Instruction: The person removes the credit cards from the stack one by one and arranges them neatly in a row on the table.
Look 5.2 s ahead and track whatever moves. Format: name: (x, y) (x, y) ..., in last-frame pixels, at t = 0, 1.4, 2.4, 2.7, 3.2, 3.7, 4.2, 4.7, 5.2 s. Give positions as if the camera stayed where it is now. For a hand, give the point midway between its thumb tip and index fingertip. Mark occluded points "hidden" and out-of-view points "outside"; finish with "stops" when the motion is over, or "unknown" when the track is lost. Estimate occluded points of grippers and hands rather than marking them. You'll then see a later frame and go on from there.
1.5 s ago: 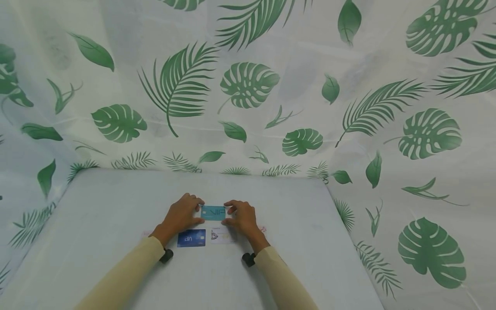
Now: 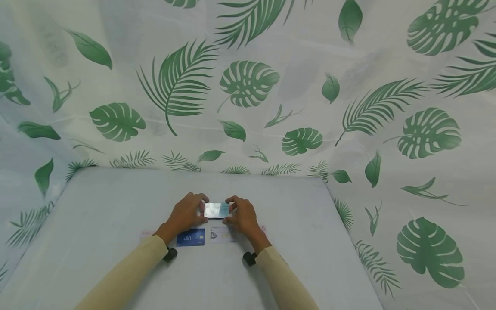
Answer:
teal credit card: (216, 210) (236, 213) (251, 217) (256, 217) (262, 221) (268, 223) (273, 224) (277, 226) (280, 227)
left hand: (217, 210) (236, 213) (252, 217) (256, 217) (262, 220) (268, 222) (274, 223) (279, 224) (281, 226)
right hand: (234, 210) (253, 213) (269, 218) (273, 219) (279, 222) (285, 223) (290, 225) (295, 226) (298, 228)

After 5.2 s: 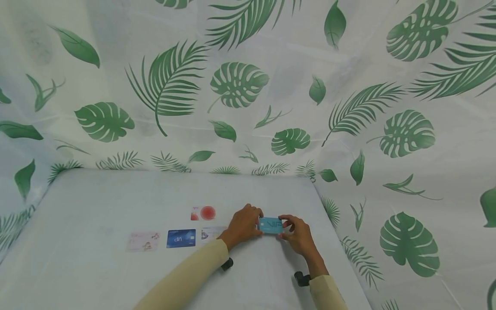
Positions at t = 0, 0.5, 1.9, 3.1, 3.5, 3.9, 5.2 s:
left hand: (271, 224) (273, 227) (274, 228) (261, 219) (254, 217) (245, 215) (215, 211)
right hand: (288, 226) (289, 228) (290, 227) (273, 216) (266, 214) (258, 212) (239, 210)

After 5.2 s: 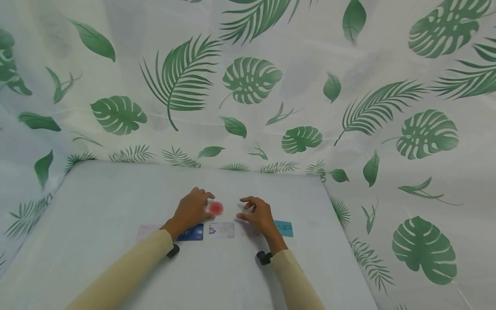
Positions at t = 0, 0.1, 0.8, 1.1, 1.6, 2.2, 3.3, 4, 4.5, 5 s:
white card with red circles: (212, 208) (212, 208) (212, 208) (212, 208) (212, 208) (214, 208) (224, 208) (230, 210) (238, 211) (243, 212)
left hand: (223, 207) (222, 207) (215, 206) (215, 206) (214, 206) (217, 207) (226, 207) (233, 208) (239, 209) (244, 210)
right hand: (247, 207) (246, 207) (238, 205) (233, 207) (230, 207) (231, 208) (239, 207) (246, 208) (253, 210) (259, 211)

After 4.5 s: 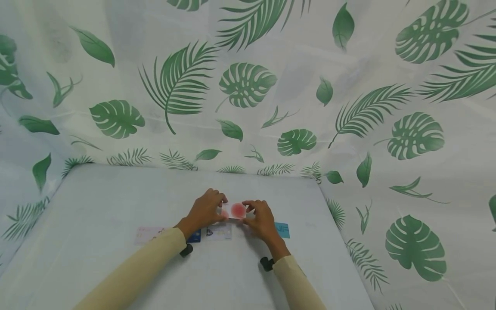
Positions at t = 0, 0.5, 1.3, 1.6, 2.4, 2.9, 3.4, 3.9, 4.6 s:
white card with red circles: (234, 211) (239, 212) (249, 215) (253, 216) (263, 217) (270, 219) (275, 220) (280, 223) (288, 225)
left hand: (236, 210) (241, 211) (251, 214) (254, 216) (263, 217) (268, 216) (273, 218) (278, 220) (285, 223)
right hand: (250, 211) (255, 212) (265, 216) (268, 217) (279, 218) (286, 220) (292, 221) (297, 223) (305, 226)

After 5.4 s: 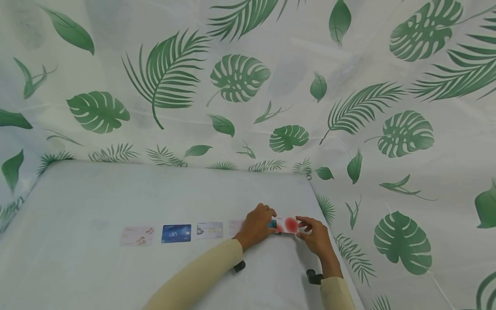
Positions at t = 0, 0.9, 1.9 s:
white card with red circles: (287, 225) (290, 225) (297, 228)
right hand: (305, 225) (309, 225) (316, 229)

